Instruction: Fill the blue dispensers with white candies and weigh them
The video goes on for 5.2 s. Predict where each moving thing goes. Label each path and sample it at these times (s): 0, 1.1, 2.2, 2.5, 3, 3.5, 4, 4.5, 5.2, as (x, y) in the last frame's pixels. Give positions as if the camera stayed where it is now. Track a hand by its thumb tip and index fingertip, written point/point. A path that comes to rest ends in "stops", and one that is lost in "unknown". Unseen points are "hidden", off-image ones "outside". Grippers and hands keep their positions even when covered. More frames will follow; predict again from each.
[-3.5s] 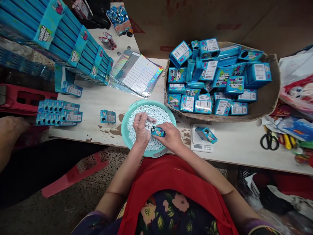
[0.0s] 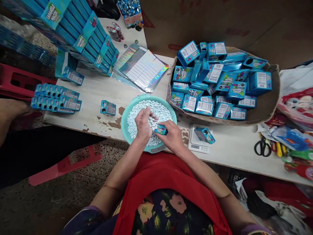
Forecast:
blue candy dispenser: (160, 130) (162, 129) (163, 146) (179, 146) (241, 156) (234, 152) (232, 153) stops
right hand: (157, 131)/(158, 124) (159, 129)/(159, 123) (163, 153)/(165, 142) (180, 152)/(183, 143) (240, 156)/(250, 154) (236, 152)/(241, 150) (234, 153)/(239, 152) stops

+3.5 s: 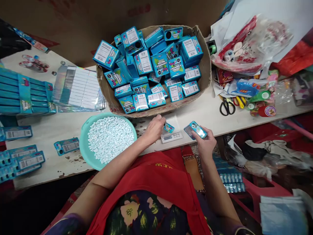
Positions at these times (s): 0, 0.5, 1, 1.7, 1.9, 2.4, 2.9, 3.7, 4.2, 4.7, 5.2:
blue candy dispenser: (196, 130) (196, 131) (197, 132) (195, 133) (193, 132) (172, 125) (169, 124) (169, 124) (131, 146) (117, 148) (159, 133)
blue candy dispenser: (168, 127) (168, 127) (168, 127) (168, 127) (168, 127) (107, 126) (72, 131) stops
handful of white candies: hidden hidden hidden hidden hidden hidden hidden (107, 146) (94, 151) (94, 153) hidden
left hand: (162, 126)/(166, 126) (162, 127)/(168, 124) (145, 124)/(144, 121) (122, 137)/(124, 135) (144, 132)/(146, 128) (102, 134)/(95, 128) (72, 130)/(67, 136) (108, 140)/(111, 140) (86, 140)/(94, 148) (80, 142)/(91, 147) (113, 138)/(111, 134)
right hand: (193, 132)/(200, 127) (194, 132)/(200, 128) (194, 133)/(201, 128) (191, 135)/(198, 129) (190, 134)/(196, 128) (169, 128)/(174, 121) (182, 132)/(187, 127) (174, 132)/(179, 124) (127, 152)/(128, 142) (113, 153)/(114, 145) (156, 136)/(160, 128)

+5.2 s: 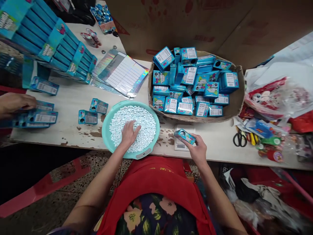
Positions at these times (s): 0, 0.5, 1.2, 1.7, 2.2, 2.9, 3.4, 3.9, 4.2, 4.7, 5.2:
blue candy dispenser: (185, 136) (190, 133) (190, 133) (190, 133) (190, 133) (168, 136) (150, 134) (180, 138) (192, 135) stops
blue candy dispenser: (185, 109) (185, 109) (212, 111) (172, 145) (166, 142) stops
handful of white candies: hidden hidden hidden hidden (130, 126) (139, 127) (142, 130) hidden hidden hidden hidden
left hand: (140, 126)/(138, 122) (147, 127)/(142, 123) (144, 126)/(142, 125) (141, 125)/(141, 124) (129, 119)/(130, 122) (136, 114)/(139, 123) (138, 117)/(138, 119) (142, 118)/(140, 117) (149, 121)/(149, 119) (149, 120)/(149, 121) (182, 132)/(186, 130)
right hand: (183, 139)/(187, 133) (199, 117)/(203, 111) (206, 119)/(209, 104) (167, 152)/(175, 139) (168, 150)/(176, 137) (168, 139)/(171, 132) (151, 138)/(152, 132) (179, 140)/(183, 134) (192, 137)/(196, 133) (204, 147)/(209, 144) (204, 152)/(206, 151)

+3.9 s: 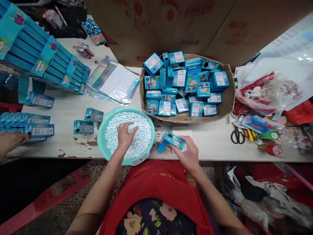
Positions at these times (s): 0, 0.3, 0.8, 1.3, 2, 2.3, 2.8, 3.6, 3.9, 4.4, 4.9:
blue candy dispenser: (175, 140) (188, 136) (187, 136) (187, 136) (187, 136) (187, 136) (192, 136) (85, 140) (90, 137) (82, 127) (82, 127)
blue candy dispenser: (162, 146) (162, 146) (162, 146) (162, 146) (162, 146) (162, 146) (162, 146) (163, 145) (166, 144) (176, 146) (179, 146)
left hand: (135, 124)/(133, 123) (142, 126)/(143, 124) (143, 125)/(143, 126) (176, 135)/(180, 133) (134, 134)/(132, 133) (164, 132)/(162, 130) (187, 130)/(191, 131) (90, 142)/(79, 140) (94, 137)/(87, 137) (139, 143)/(137, 139) (147, 151)/(149, 149)
right hand: (172, 143)/(176, 136) (187, 138)/(191, 134) (201, 147)/(206, 144) (202, 153)/(204, 151) (193, 146)/(195, 144) (195, 147)/(197, 145) (201, 150)/(201, 148) (167, 149)/(162, 143) (167, 146)/(168, 144) (177, 151)/(178, 143) (178, 147)/(178, 142)

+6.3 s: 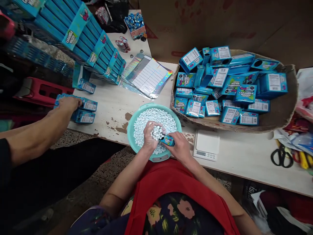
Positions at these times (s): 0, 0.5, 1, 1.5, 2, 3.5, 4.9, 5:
left hand: (154, 124)/(156, 126) (158, 121)/(159, 126) (159, 121)/(159, 124) (158, 122)/(158, 124) (156, 121)/(157, 123) (156, 119)/(156, 124) (150, 123)/(157, 133) (150, 123)/(157, 133)

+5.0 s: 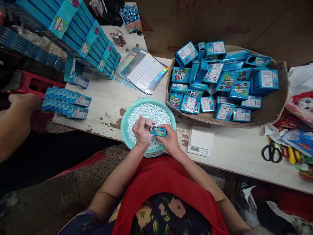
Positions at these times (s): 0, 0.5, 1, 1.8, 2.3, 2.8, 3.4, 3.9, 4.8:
blue candy dispenser: (158, 131) (158, 130) (162, 130) (157, 132) (180, 136) (203, 140) (207, 136) (206, 137) (198, 131)
handful of white candies: (148, 127) hidden hidden (138, 127) hidden hidden hidden hidden hidden
left hand: (141, 116)/(149, 126) (147, 119)/(151, 125) (145, 116)/(149, 118) (133, 115)/(138, 121) (132, 116)/(141, 122) (144, 121)/(138, 115) (158, 125)/(155, 122) (152, 125)/(151, 121) (169, 117)/(173, 117)

